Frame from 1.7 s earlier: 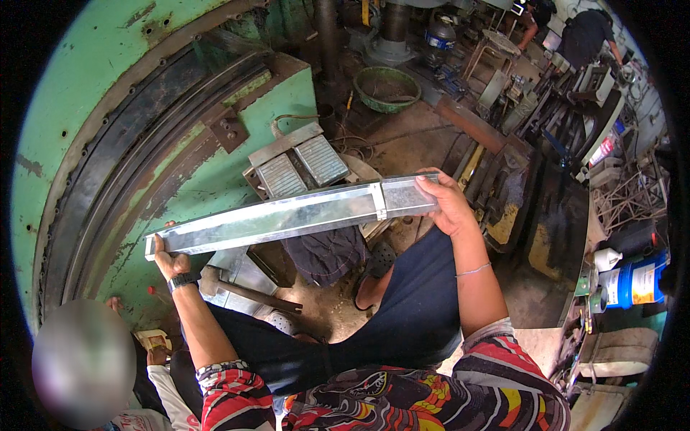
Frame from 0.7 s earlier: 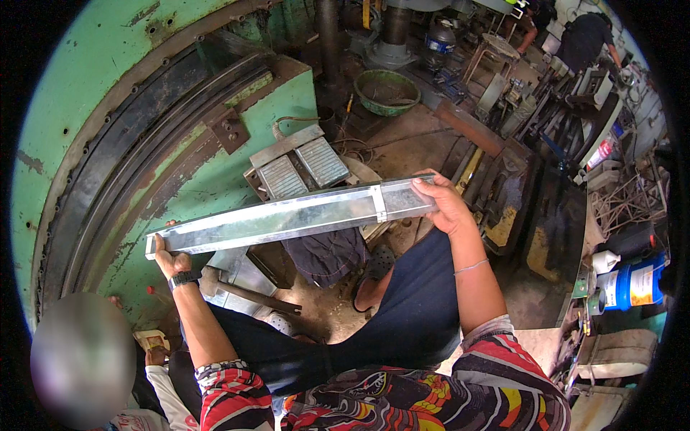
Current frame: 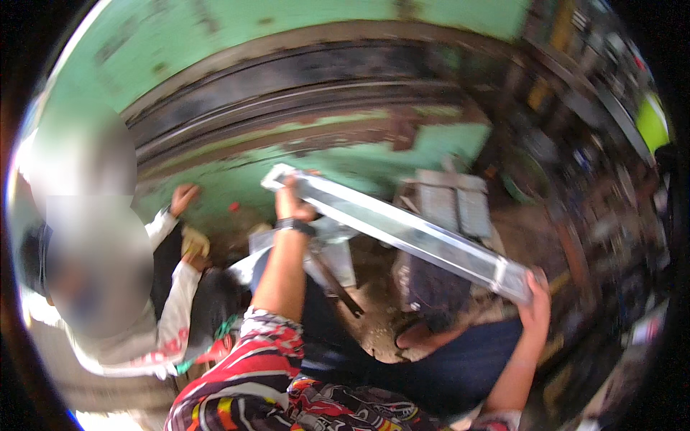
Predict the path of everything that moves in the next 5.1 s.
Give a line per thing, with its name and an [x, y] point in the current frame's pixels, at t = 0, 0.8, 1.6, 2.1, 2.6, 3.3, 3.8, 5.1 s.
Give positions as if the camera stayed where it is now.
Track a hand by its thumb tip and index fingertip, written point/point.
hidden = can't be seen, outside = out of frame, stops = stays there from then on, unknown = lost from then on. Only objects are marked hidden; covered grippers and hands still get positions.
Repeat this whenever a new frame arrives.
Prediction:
long galvanized metal channel: [399, 228] [355, 201] [371, 209] [360, 197] [315, 112] [307, 106] [309, 107] [313, 101]
short metal channel piece: [513, 281] [287, 156] [360, 264] [330, 256] stops
left hand: [288, 174]/[297, 173] [302, 184]/[309, 171] [302, 179]/[307, 171] [279, 177]/[285, 170] [236, 119]/[243, 120] [250, 118]/[254, 124] [268, 114]/[272, 121] [269, 114]/[272, 122]
right hand: [530, 273]/[528, 266] [297, 142]/[294, 137] [375, 263]/[376, 259] [354, 269]/[356, 248] [364, 118]/[355, 102] [346, 109]/[341, 100] [351, 109]/[345, 98] [483, 235]/[489, 229]

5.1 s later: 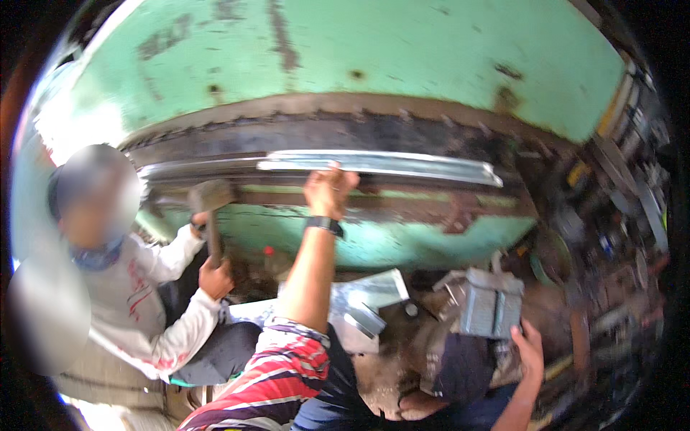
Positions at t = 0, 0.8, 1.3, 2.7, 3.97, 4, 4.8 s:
left hand: [334, 167]/[335, 175] [335, 165]/[337, 173] [327, 163]/[327, 174] [333, 162]/[334, 171] [332, 161]/[331, 172] [332, 162]/[331, 172] [351, 186]/[356, 190]
right hand: [513, 328]/[518, 319] [514, 331]/[521, 320] [509, 329]/[520, 319] [515, 326]/[518, 316] [514, 327]/[518, 316] [515, 327]/[518, 316] [526, 316]/[520, 311]

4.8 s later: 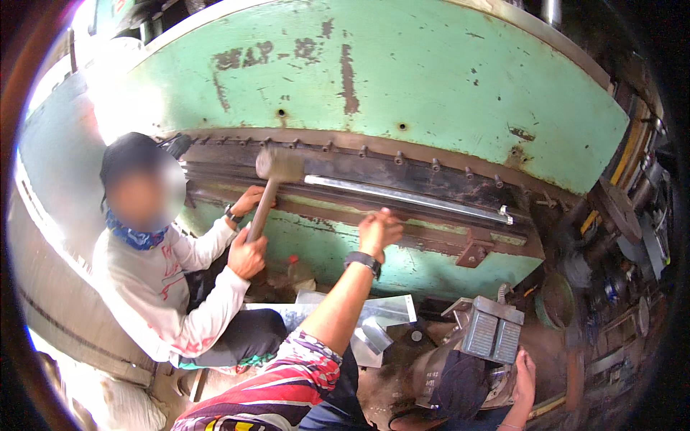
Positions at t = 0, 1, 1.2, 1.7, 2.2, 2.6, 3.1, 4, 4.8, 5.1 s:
left hand: [385, 210]/[388, 215] [404, 317]/[401, 314] [403, 319]/[401, 316] [404, 321]/[403, 317] [405, 321]/[404, 318] [406, 322]/[404, 319] [405, 323]/[403, 320] [407, 324]/[405, 319] [407, 255]/[400, 231] [408, 212]/[397, 186]

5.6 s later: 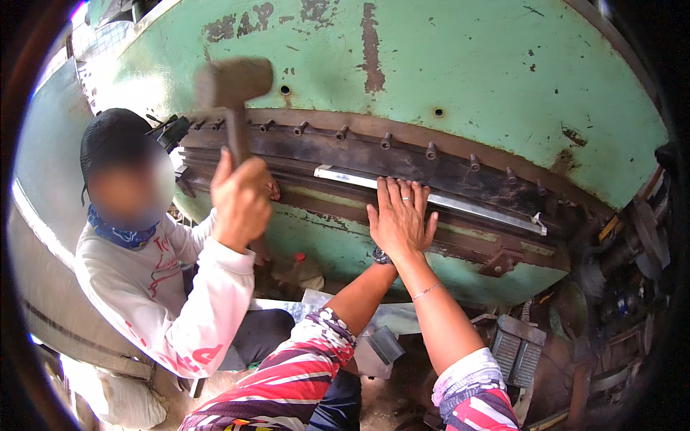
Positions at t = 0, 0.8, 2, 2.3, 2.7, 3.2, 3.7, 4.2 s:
left hand: [422, 222]/[418, 192] [423, 225]/[420, 195] [420, 224]/[418, 195] [425, 221]/[423, 190] [429, 240]/[423, 204] [397, 261]/[386, 238] [401, 205]/[393, 197] [407, 187]/[404, 185]
right hand: [372, 208]/[385, 179] [379, 213]/[388, 182] [377, 220]/[388, 186] [384, 216]/[392, 183] [500, 287]/[540, 246] [527, 357]/[543, 339] [473, 387]/[494, 369] [474, 388]/[492, 370]

